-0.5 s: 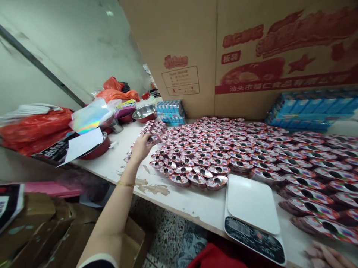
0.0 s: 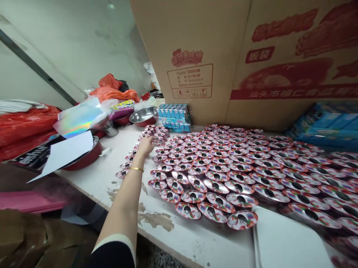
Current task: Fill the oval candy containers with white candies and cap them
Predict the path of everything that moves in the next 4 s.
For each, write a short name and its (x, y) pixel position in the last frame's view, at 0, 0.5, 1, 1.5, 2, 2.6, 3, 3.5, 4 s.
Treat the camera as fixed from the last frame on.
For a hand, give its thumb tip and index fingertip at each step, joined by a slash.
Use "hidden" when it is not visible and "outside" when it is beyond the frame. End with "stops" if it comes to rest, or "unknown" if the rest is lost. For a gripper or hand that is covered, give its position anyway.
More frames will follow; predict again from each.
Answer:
oval red and pink candy container: (157, 140) (170, 134) (290, 236) stops
left hand: (154, 143)/(155, 139) (176, 138)/(169, 137) (320, 261)/(322, 232) (236, 255)/(233, 248) (230, 251)/(230, 246) (231, 249)/(230, 244) (232, 249)/(231, 245) stops

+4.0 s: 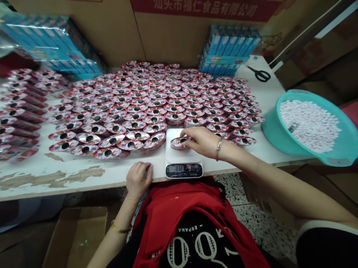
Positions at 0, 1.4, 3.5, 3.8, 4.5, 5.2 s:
oval red and pink candy container: (181, 143) (181, 143) (72, 78) (81, 87) hidden hidden
oval red and pink candy container: hidden hidden hidden hidden (31, 72) (185, 141)
left hand: (151, 167)/(152, 165) (151, 167)/(151, 165) (73, 80)/(74, 74) (53, 82)/(53, 78) (43, 81)/(35, 81) (178, 151)/(178, 137)

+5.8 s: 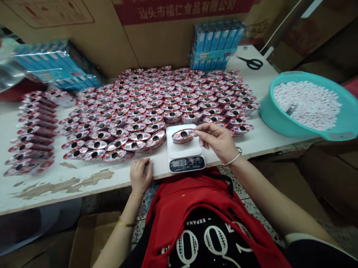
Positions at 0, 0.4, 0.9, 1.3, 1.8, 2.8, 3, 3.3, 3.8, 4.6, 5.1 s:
right hand: (196, 133)/(196, 132) (180, 126)/(181, 128) (279, 84)/(280, 87) (269, 105)/(277, 107) (233, 101)/(235, 100) (195, 129)/(190, 128) (200, 138)/(190, 131) (195, 149)/(184, 132) (196, 151)/(184, 134) (201, 127)/(201, 130) (232, 98)/(229, 97)

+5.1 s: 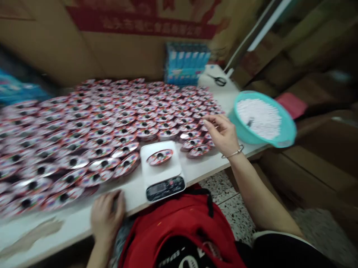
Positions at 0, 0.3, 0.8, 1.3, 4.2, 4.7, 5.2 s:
oval red and pink candy container: (160, 157) (160, 157) (160, 157) (160, 157) outside hidden hidden
oval red and pink candy container: hidden hidden hidden hidden hidden outside (43, 141)
oval red and pink candy container: hidden hidden hidden hidden hidden outside (37, 150)

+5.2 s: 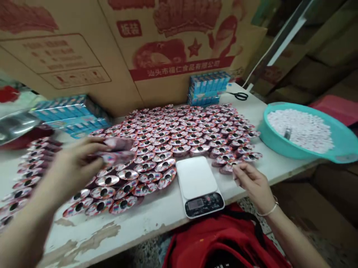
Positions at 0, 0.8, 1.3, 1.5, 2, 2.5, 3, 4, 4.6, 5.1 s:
oval red and pink candy container: (107, 157) (197, 170) stops
oval red and pink candy container: (105, 164) (197, 181) (144, 210) (146, 208) (144, 210) (142, 213) stops
right hand: (233, 167)/(234, 172) (275, 182)/(270, 187) (242, 185)/(240, 186) (229, 180)/(230, 184) (230, 151)/(224, 151) unknown

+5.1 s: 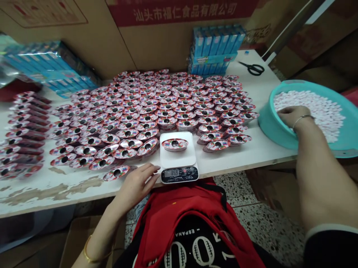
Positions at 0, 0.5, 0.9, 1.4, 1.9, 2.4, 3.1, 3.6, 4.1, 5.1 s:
oval red and pink candy container: (175, 144) (175, 144) (175, 144) (175, 144) (175, 144) (175, 144) (12, 149) (54, 145) stops
oval red and pink candy container: (119, 173) (119, 173) (119, 173) (119, 173) (119, 173) (119, 173) (119, 173) (119, 173) (131, 173) (175, 147)
left hand: (157, 175)/(161, 171) (159, 181)/(163, 177) (159, 182)/(163, 178) (158, 181)/(162, 177) (158, 174)/(161, 170) (167, 159)/(168, 145) (15, 154)/(12, 144) (85, 170)/(86, 159) (132, 177)/(132, 165) (140, 173)/(141, 171)
right hand: (278, 111)/(281, 112) (177, 143)/(177, 146) (177, 141)/(173, 144) (179, 139)/(175, 141) (203, 141)/(201, 139) (211, 160)/(211, 160) unknown

